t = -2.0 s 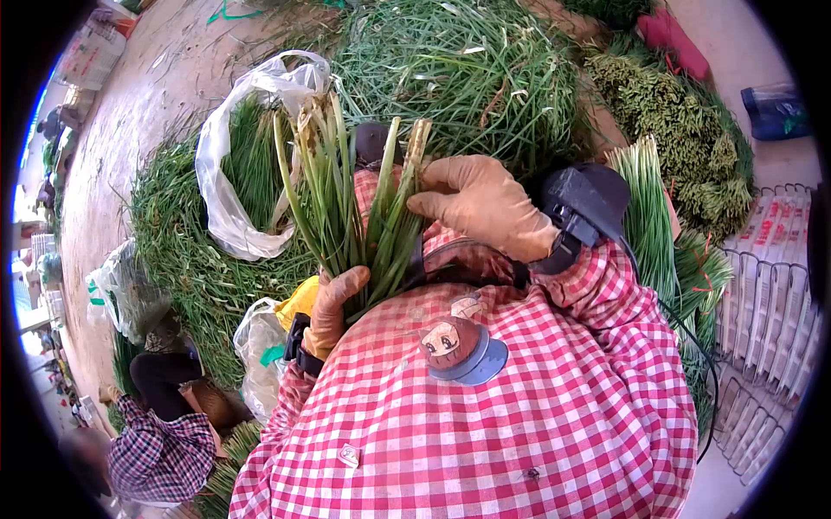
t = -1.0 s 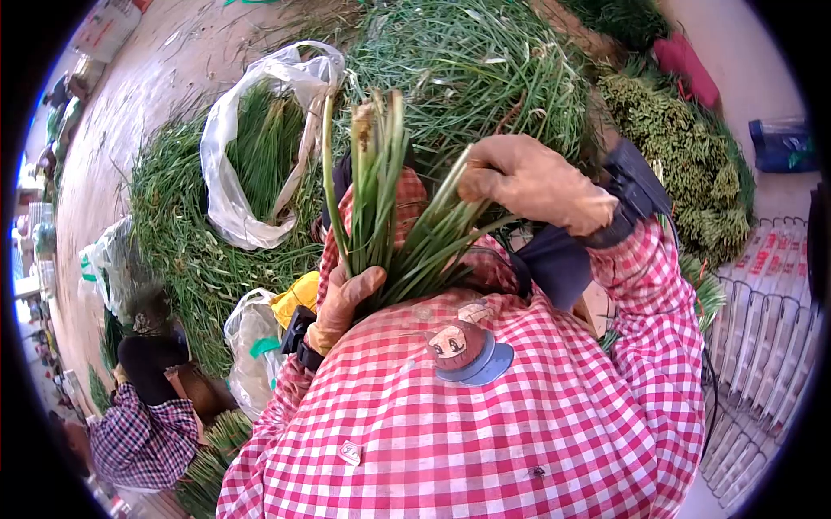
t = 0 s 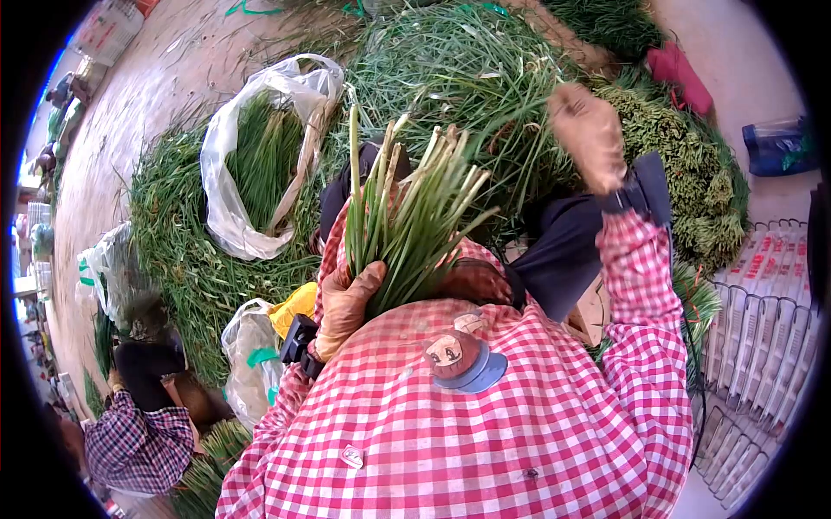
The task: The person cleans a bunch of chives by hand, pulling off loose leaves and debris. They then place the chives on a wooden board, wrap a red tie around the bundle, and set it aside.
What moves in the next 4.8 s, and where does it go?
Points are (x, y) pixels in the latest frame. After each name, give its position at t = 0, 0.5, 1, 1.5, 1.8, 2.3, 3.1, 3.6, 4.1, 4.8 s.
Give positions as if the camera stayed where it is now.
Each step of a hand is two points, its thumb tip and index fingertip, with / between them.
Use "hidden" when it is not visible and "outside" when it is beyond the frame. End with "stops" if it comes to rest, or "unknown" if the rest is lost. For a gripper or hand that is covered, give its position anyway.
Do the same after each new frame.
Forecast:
bunch of green chives: (403, 227) (404, 234) (415, 246) (421, 229) (413, 224) (428, 228) (394, 234) (398, 226) (397, 235) (400, 237)
left hand: (376, 266)/(375, 251) (357, 261)/(370, 250) (390, 270)/(392, 253) (382, 260)/(390, 252) (377, 258)/(386, 249) (384, 268)/(390, 259) (341, 257)/(356, 246) (347, 265)/(365, 256) (339, 265)/(356, 251) (347, 254)/(371, 237)
right hand: (535, 108)/(537, 112) (452, 193)/(446, 186) (439, 204)/(455, 194) (546, 110)/(543, 109) (455, 200)/(452, 202) (532, 126)/(554, 80) (604, 69)/(594, 63) (441, 231)/(445, 185) (510, 115)/(505, 113) (534, 84)/(522, 87)

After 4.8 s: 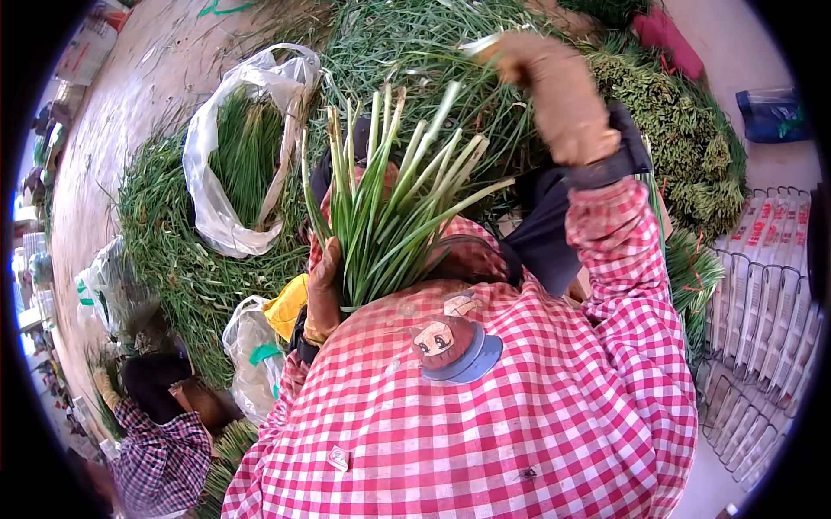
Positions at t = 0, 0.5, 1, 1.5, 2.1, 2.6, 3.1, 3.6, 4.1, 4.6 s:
bunch of green chives: (383, 221) (363, 209) (383, 210) (418, 168) (423, 186) (395, 176) (384, 183) (398, 187) (398, 192) (415, 206)
left hand: (329, 244)/(353, 223) (313, 245)/(352, 223) (361, 275)/(372, 249) (409, 250)/(384, 178) (395, 258)/(419, 241) (382, 247)/(403, 220) (377, 259)/(393, 225) (381, 261)/(381, 225) (386, 260)/(385, 226) (401, 264)/(395, 230)
right hand: (511, 46)/(499, 51) (413, 211)/(402, 200) (546, 43)/(548, 41) (443, 120)/(383, 143) (492, 40)/(437, 52) (400, 220)/(405, 211) (585, 95)/(594, 74) (516, 110)/(511, 94) (413, 207)/(423, 201) (484, 164)/(481, 136)

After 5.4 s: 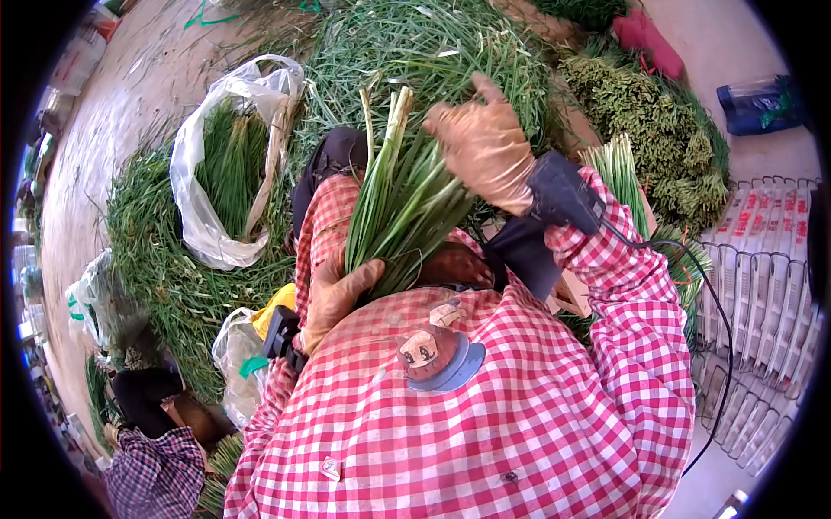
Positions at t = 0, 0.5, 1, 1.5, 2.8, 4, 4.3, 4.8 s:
bunch of green chives: (396, 208) (390, 204) (387, 215) (386, 208) (381, 203) (414, 203) (419, 215) (365, 211)
left hand: (377, 265)/(382, 242) (352, 256)/(363, 244) (338, 254)/(356, 246) (335, 259)/(353, 248) (336, 258)/(356, 236) (383, 267)/(385, 233) (380, 272)/(387, 242) (333, 250)/(350, 228)
right hand: (435, 128)/(440, 124) (584, 38)/(607, 43) (455, 169)/(456, 170) (436, 161)/(452, 134) (457, 119)/(455, 93) (584, 39)/(578, 24) (436, 130)/(432, 120) (486, 188)/(485, 169)

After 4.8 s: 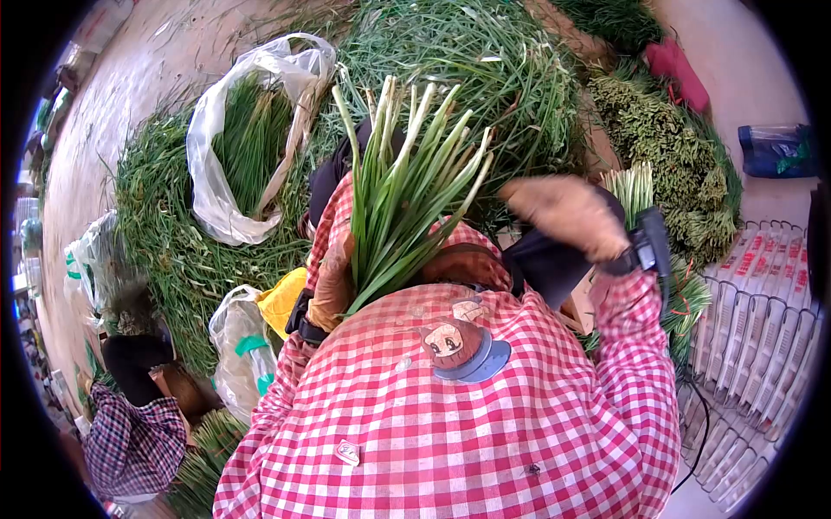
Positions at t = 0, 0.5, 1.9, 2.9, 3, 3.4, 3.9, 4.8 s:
bunch of green chives: (396, 208) (403, 206) (390, 199) (421, 197) (441, 167) (555, 112) (479, 152) (510, 182)
left hand: (360, 242)/(377, 222) (369, 243)/(384, 220) (345, 243)/(367, 221) (392, 220)/(404, 209) (421, 206)/(407, 183) (494, 291)/(516, 262) (483, 149)/(481, 128) (498, 94)/(532, 106)
right hand: (519, 200)/(517, 181) (477, 149)/(477, 127) (395, 228)/(406, 225) (432, 255)/(432, 222) (424, 231)/(410, 196) (553, 117)/(516, 119) (484, 222)/(525, 166) (406, 85)/(400, 54)

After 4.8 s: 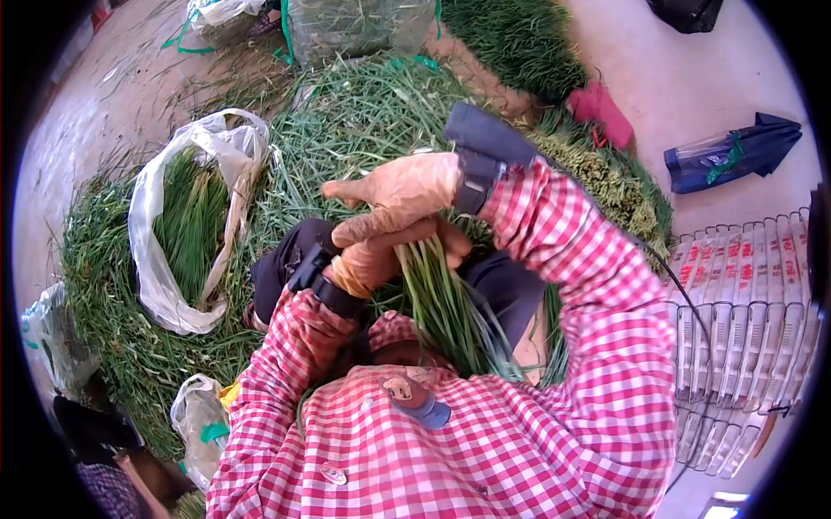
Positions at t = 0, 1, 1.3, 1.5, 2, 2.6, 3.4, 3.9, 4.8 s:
bunch of green chives: (441, 298) (272, 217) (467, 269) (420, 241) (337, 207) (461, 238) (462, 264) (454, 271) (437, 262)
right hand: (345, 233)/(335, 177) (552, 253)/(551, 241) (620, 316)/(626, 285) (523, 337)/(554, 284) (524, 338)/(529, 335) (559, 317)/(565, 301) (559, 260)/(540, 262) (560, 259)/(546, 265) (537, 155)/(569, 98)

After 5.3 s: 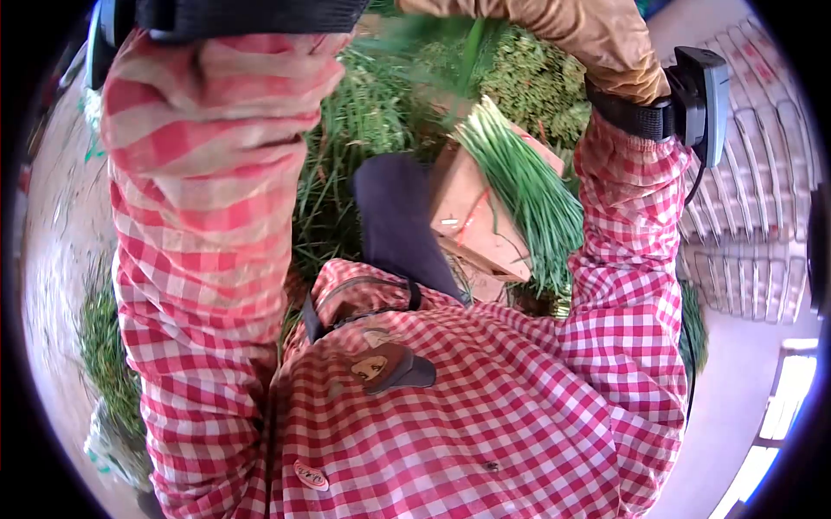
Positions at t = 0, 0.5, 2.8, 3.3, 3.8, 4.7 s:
bunch of green chives: (448, 45) (547, 90) (534, 181) stops
red plastic tie: (470, 214) (470, 214) (491, 247) (494, 221) (529, 172) (523, 124)
left hand: outside outside (471, 218)/(474, 206) (463, 246)/(459, 242) (546, 178)/(539, 190) (517, 134)/(519, 147)
right hand: (494, 33)/outside (568, 143)/(568, 121) (508, 122)/(506, 127) (512, 119)/(512, 118) (509, 127)/(507, 124) (504, 139)/(502, 137)

